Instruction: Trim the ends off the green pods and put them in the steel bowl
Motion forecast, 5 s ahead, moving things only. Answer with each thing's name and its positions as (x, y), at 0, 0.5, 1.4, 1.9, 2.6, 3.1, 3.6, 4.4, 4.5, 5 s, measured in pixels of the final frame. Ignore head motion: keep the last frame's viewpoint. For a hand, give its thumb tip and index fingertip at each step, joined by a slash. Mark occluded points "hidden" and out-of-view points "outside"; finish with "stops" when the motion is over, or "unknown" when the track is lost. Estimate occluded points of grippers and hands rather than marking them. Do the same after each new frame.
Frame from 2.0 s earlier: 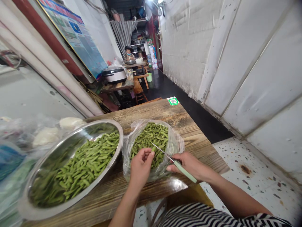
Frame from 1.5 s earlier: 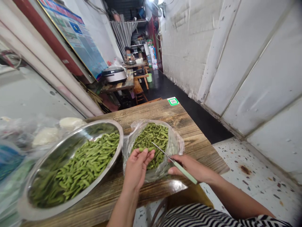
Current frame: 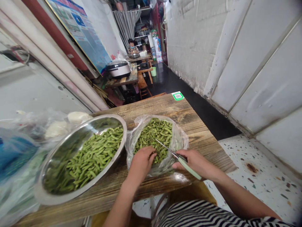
scissors with pale green handles: (179, 160) (181, 155) (176, 159) (178, 161) (174, 164) (175, 161) (173, 160) stops
green pod: hidden (152, 147) (153, 149) (150, 147) (151, 147) (148, 145) (142, 147) hidden hidden hidden
left hand: (156, 154)/(159, 149) (156, 146)/(155, 145) (158, 150)/(156, 148) (151, 149)/(152, 146) (154, 151)/(156, 149) (150, 145)/(147, 146) (140, 145)/(138, 146) (148, 147)/(142, 149) (149, 146)/(144, 145) (150, 146)/(148, 144)
right hand: (173, 167)/(176, 162) (174, 161)/(179, 160) (169, 167)/(175, 165) (172, 172)/(174, 165) (167, 172)/(176, 172) (169, 173)/(171, 166) (166, 169)/(174, 167) (167, 165)/(172, 162) (168, 166)/(173, 163) (168, 167)/(172, 165)

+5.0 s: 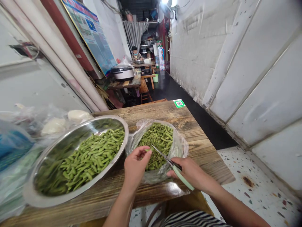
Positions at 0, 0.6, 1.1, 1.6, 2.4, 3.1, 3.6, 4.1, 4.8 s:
green pod: (147, 151) (146, 148) (149, 150) (149, 148) (149, 155) (150, 153) (152, 158) hidden hidden
left hand: (151, 151)/(149, 148) (149, 151)/(147, 141) (149, 149)/(150, 147) (152, 151)/(151, 148) (155, 154)/(153, 152) (154, 155)/(156, 155) (156, 159)/(158, 163) (140, 151)/(143, 152) (154, 150)/(153, 147)
right hand: (168, 174)/(172, 171) (168, 176)/(171, 168) (169, 177)/(173, 170) (168, 176)/(171, 166) (171, 169)/(174, 166) (171, 177)/(176, 172) (171, 176)/(176, 173) (172, 166)/(174, 163) (170, 173)/(174, 166)

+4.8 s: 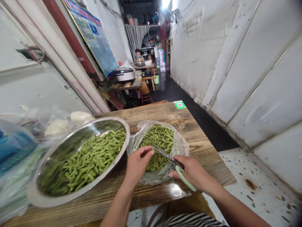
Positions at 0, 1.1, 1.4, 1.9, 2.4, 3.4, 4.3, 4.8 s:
scissors with pale green handles: (175, 164) (177, 166) (176, 170) (174, 171) (175, 166) (174, 170) (174, 166) (173, 164)
green pod: (151, 149) (147, 151) (151, 151) (154, 156) hidden hidden hidden hidden
left hand: (154, 151)/(153, 148) (153, 151)/(148, 151) (153, 151)/(149, 153) (154, 154)/(152, 158) (143, 160)/(145, 157) (155, 159)/(154, 156) (153, 157)/(154, 151) (155, 159)/(157, 160)
right hand: (170, 174)/(175, 167) (172, 175)/(174, 171) (170, 179)/(171, 174) (165, 180)/(172, 178) (169, 174)/(175, 172) (169, 184)/(171, 174) (168, 178)/(173, 171) (169, 176)/(172, 165)

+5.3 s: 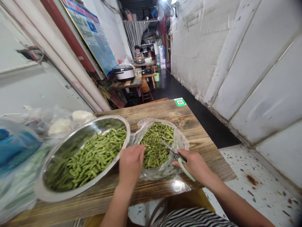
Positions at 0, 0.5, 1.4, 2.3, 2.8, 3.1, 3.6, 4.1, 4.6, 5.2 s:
scissors with pale green handles: (177, 156) (178, 156) (176, 162) (176, 163) (178, 168) (178, 164) (178, 163) stops
green pod: hidden (150, 147) (153, 152) (153, 151) (158, 157) (139, 148) hidden hidden hidden hidden
left hand: (143, 149)/(145, 144) (148, 148)/(150, 144) (154, 153)/(152, 152) (153, 151)/(152, 152) (161, 157)/(161, 157) (138, 150)/(137, 147) (147, 145)/(148, 143) (156, 149)/(156, 147) (157, 152)/(157, 150) (153, 150)/(151, 149)
right hand: (175, 161)/(177, 155) (173, 163)/(175, 156) (170, 172)/(172, 159) (172, 172)/(175, 167) (172, 177)/(177, 173) (174, 172)/(179, 169) (174, 170)/(179, 168) (172, 170)/(176, 164) stops

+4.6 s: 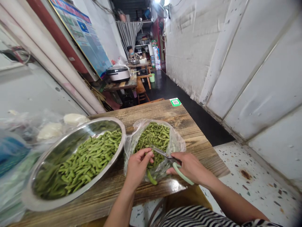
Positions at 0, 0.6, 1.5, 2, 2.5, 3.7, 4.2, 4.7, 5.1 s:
scissors with pale green handles: (173, 161) (173, 161) (174, 162) (176, 155) (170, 164) (174, 168) (170, 170) (168, 168) (171, 163)
green pod: (151, 178) (151, 178) (151, 178) (155, 181) (144, 161) (143, 153) (146, 154) (142, 155) hidden
left hand: (153, 152)/(153, 150) (149, 150)/(148, 150) (151, 155)/(153, 153) (153, 184)/(158, 178) (146, 162)/(148, 157) (145, 153)/(143, 150) (148, 154)/(147, 156) (146, 155)/(144, 155) (130, 156)/(130, 147)
right hand: (168, 169)/(173, 166) (169, 168)/(173, 163) (170, 168)/(174, 164) (171, 161)/(174, 155) (165, 181)/(167, 165) (169, 178)/(167, 172) (163, 179)/(163, 175) (160, 179)/(166, 177) (165, 173)/(168, 170)

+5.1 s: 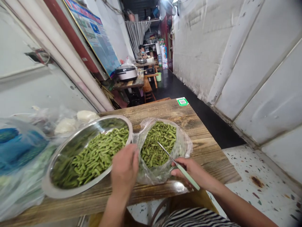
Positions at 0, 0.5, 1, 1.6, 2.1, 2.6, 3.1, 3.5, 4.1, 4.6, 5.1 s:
green pod: hidden (151, 149) (156, 154) (155, 150) (156, 152) hidden hidden hidden hidden hidden hidden
green pod: hidden hidden hidden hidden hidden hidden hidden (152, 150) (152, 152) (145, 147) (147, 149)
left hand: (136, 154)/(137, 145) (151, 149)/(153, 148) (159, 155)/(160, 154) (156, 151)/(154, 149) (158, 153)/(155, 152) (117, 149)/(107, 140) (152, 151)/(155, 146) (154, 152)/(154, 149) (156, 151)/(153, 150) (146, 147)/(143, 147) (148, 149)/(147, 142)
right hand: (171, 173)/(174, 171) (173, 172)/(175, 165) (171, 175)/(177, 168) (174, 176)/(178, 171) (171, 176)/(176, 172) (173, 170)/(178, 166) (173, 172)/(178, 169) (172, 177)/(175, 171) (170, 175)/(177, 174) (171, 175)/(176, 171) (170, 175)/(175, 172)

